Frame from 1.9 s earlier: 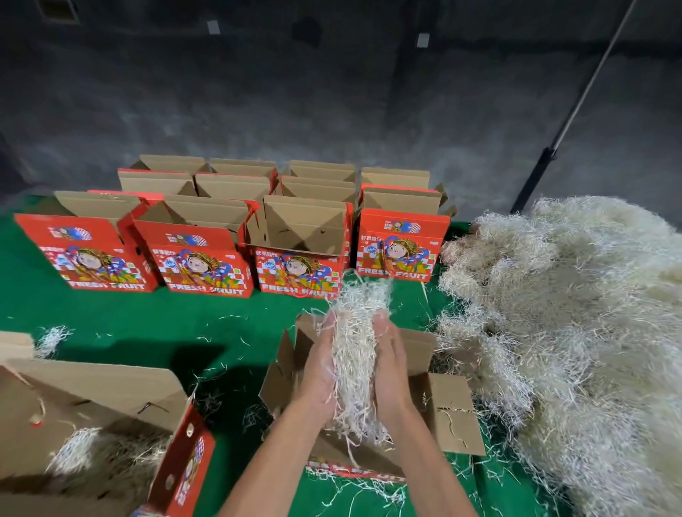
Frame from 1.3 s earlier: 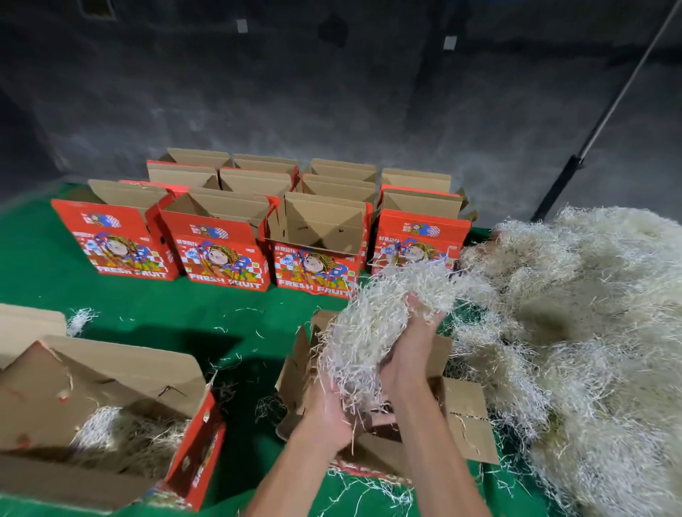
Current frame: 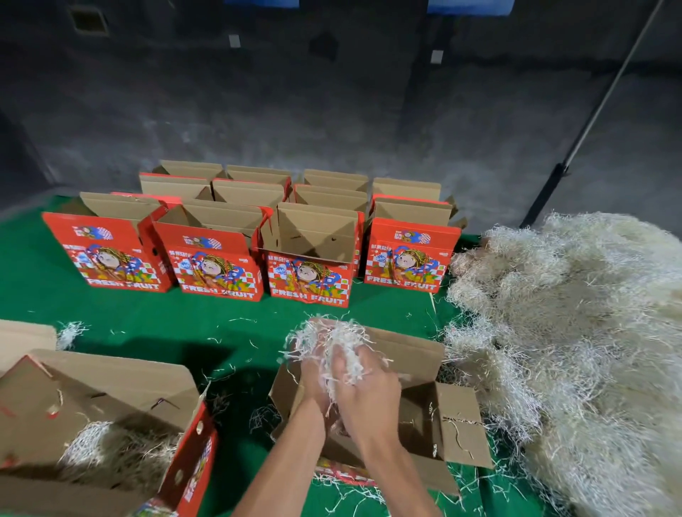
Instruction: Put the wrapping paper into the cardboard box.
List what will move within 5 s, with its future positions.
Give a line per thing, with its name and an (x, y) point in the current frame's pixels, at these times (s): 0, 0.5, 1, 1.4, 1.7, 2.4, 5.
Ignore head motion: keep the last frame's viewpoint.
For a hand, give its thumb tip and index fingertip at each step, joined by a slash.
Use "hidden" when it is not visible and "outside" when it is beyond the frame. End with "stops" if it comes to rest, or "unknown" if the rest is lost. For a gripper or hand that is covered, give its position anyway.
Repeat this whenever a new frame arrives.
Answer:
bunch of white shredded paper: (330, 348) (357, 359) (358, 343) (388, 347) (386, 346) (378, 334) (380, 353)
left hand: (325, 340)/(339, 350) (342, 359)/(346, 367) (351, 315)/(346, 325) (372, 320)/(380, 327) (374, 341)/(377, 341) (329, 303)/(333, 304) (343, 328)/(345, 333)
right hand: (341, 345)/(346, 352) (378, 322)/(376, 363) (373, 362)/(375, 350) (399, 335)/(390, 344) (407, 314)/(410, 342) (448, 311)/(437, 340) (398, 297)/(400, 318)

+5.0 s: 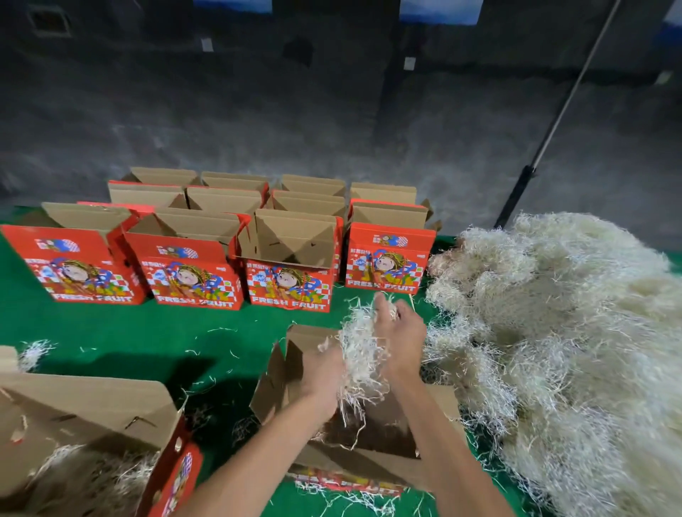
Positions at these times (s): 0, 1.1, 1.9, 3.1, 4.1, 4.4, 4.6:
bunch of white shredded paper: (360, 357) (351, 349) (352, 365) (365, 363) (346, 356) (351, 356) (355, 358)
left hand: (323, 334)/(325, 339) (333, 308)/(326, 314) (354, 318)/(341, 323) (363, 307)/(352, 305) (331, 291)/(332, 292) (292, 293)/(289, 312) (323, 303)/(333, 322)
right hand: (375, 301)/(378, 322) (378, 304)/(373, 317) (358, 318)/(351, 342) (372, 290)/(365, 321) (364, 335)/(359, 316) (418, 296)/(404, 322) (394, 303)/(366, 313)

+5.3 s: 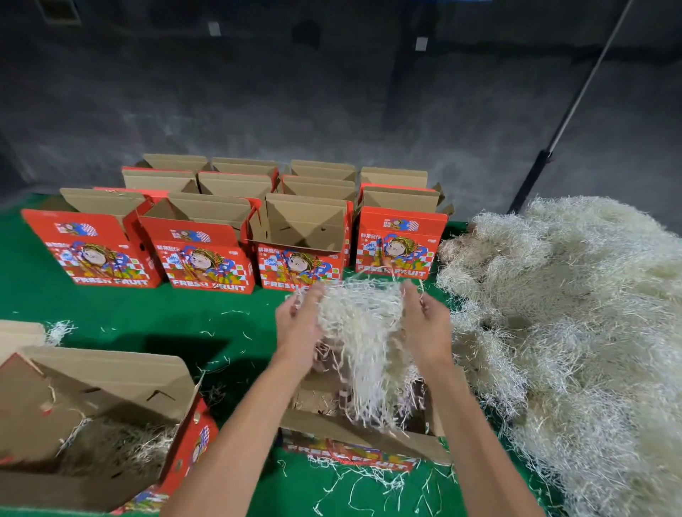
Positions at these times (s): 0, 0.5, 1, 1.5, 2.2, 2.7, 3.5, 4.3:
bunch of white shredded paper: (364, 341) (367, 342) (379, 329) (368, 335) (362, 357) (367, 353) (362, 365) (352, 407)
left hand: (330, 283)/(308, 290) (364, 302)/(360, 321) (353, 347)/(369, 359) (343, 329)/(359, 345) (351, 314)/(324, 316) (295, 311)/(295, 331) (328, 302)/(323, 329) (325, 407)/(328, 406)
right hand: (404, 284)/(400, 317) (385, 298)/(374, 331) (422, 270)/(403, 269) (405, 327)/(399, 328) (380, 338)/(369, 334) (443, 328)/(437, 313) (427, 306)/(395, 324) (352, 414)/(345, 394)

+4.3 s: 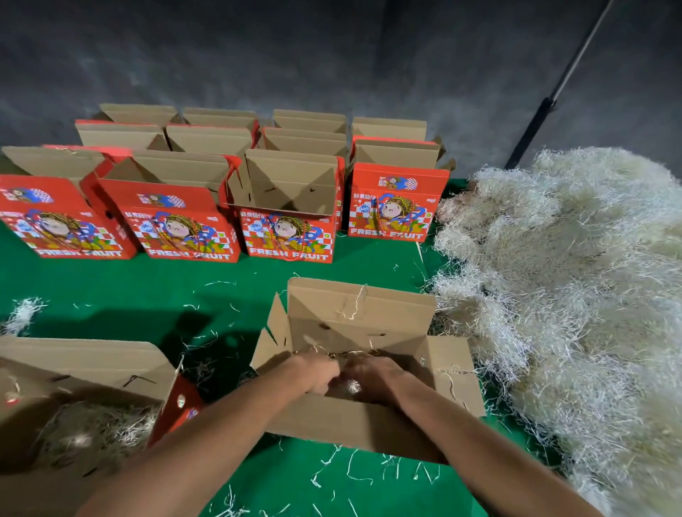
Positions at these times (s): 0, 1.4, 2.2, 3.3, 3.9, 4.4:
bunch of white shredded paper: (348, 382) (347, 389) (340, 386) (352, 393) (351, 396) (356, 392)
left hand: (320, 383)/(323, 381) (307, 384)/(320, 374) (299, 389)/(307, 380) (304, 409)/(301, 405) (309, 402)/(329, 372) (320, 398)/(326, 390)
right hand: (349, 388)/(340, 367) (371, 398)/(374, 380) (349, 407)/(359, 401) (380, 419)/(386, 411) (385, 415)/(378, 378) (367, 397)/(364, 380)

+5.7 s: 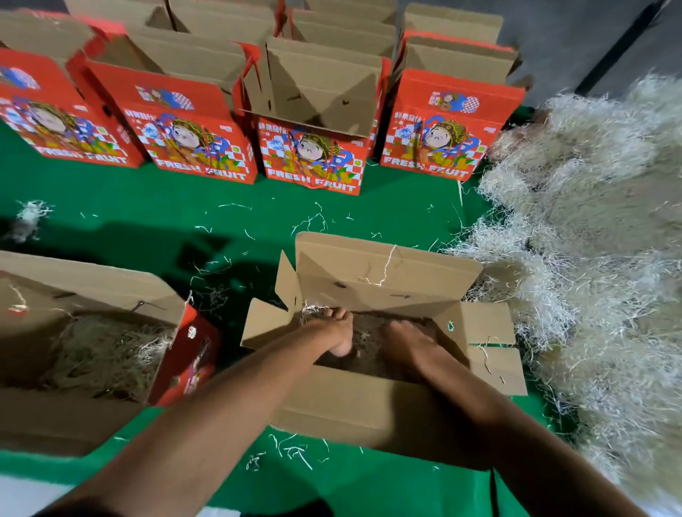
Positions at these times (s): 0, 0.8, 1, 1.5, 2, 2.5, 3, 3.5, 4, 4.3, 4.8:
bunch of white shredded paper: (364, 343) (365, 342) (367, 347) (365, 347) (367, 345) (371, 345) (372, 344) (374, 346) (374, 337) (374, 367) (374, 367)
open red cardboard fruit box: (378, 346) (378, 346) (378, 346) (378, 346) (378, 346) (378, 346) (378, 346) (378, 346) (378, 346) (378, 346) (386, 332)
left hand: (336, 341)/(343, 315) (329, 345)/(325, 331) (341, 329)/(336, 325) (325, 365)/(320, 360) (320, 340)/(320, 304) (323, 351)/(316, 338) (322, 334)/(320, 318) (349, 328)/(358, 323) (346, 339)/(341, 335) (376, 296)/(371, 304) (303, 289)/(316, 258)
right hand: (388, 348)/(391, 338) (400, 351)/(401, 341) (401, 317)/(390, 308) (382, 379)/(388, 378) (399, 343)/(402, 325) (408, 358)/(410, 357) (409, 336)/(404, 330) (380, 326)/(377, 319) (382, 347)/(386, 342) (413, 297)/(411, 302) (463, 310)/(484, 287)

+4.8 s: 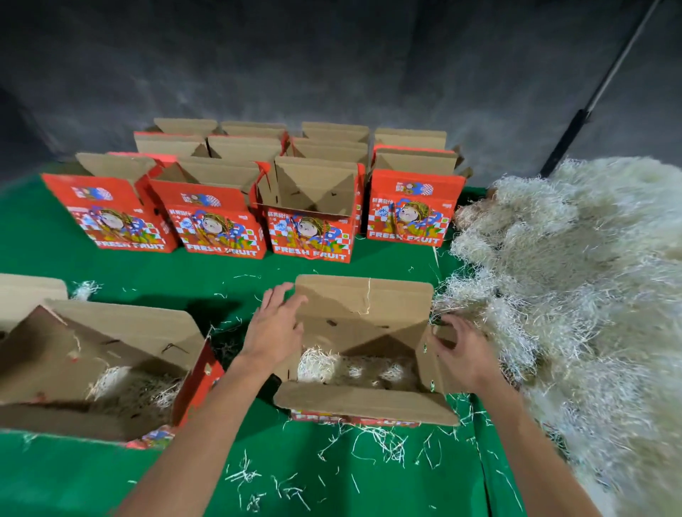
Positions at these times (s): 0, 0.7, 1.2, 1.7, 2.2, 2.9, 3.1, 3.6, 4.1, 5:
open red cardboard fruit box: (364, 357) (338, 351) (251, 294) (137, 263) (77, 261) (21, 259) (11, 259) outside outside hidden
left hand: (297, 326)/(307, 301) (279, 293)/(276, 282) (237, 264)/(240, 239) (136, 245)/(136, 231) (71, 243)/(56, 241) (10, 249)/outside (1, 248)/outside (12, 238)/(8, 238) (78, 216)/(82, 225) (266, 214)/(270, 211)
right hand: (426, 336)/(445, 319) (416, 320)/(426, 309) (300, 287)/(311, 278) (193, 252)/(215, 245) (126, 255)/(139, 254) (75, 268)/(89, 244) (73, 269)/(80, 244) (55, 276)/(69, 264) (112, 239)/(116, 216) (325, 230)/(315, 215)

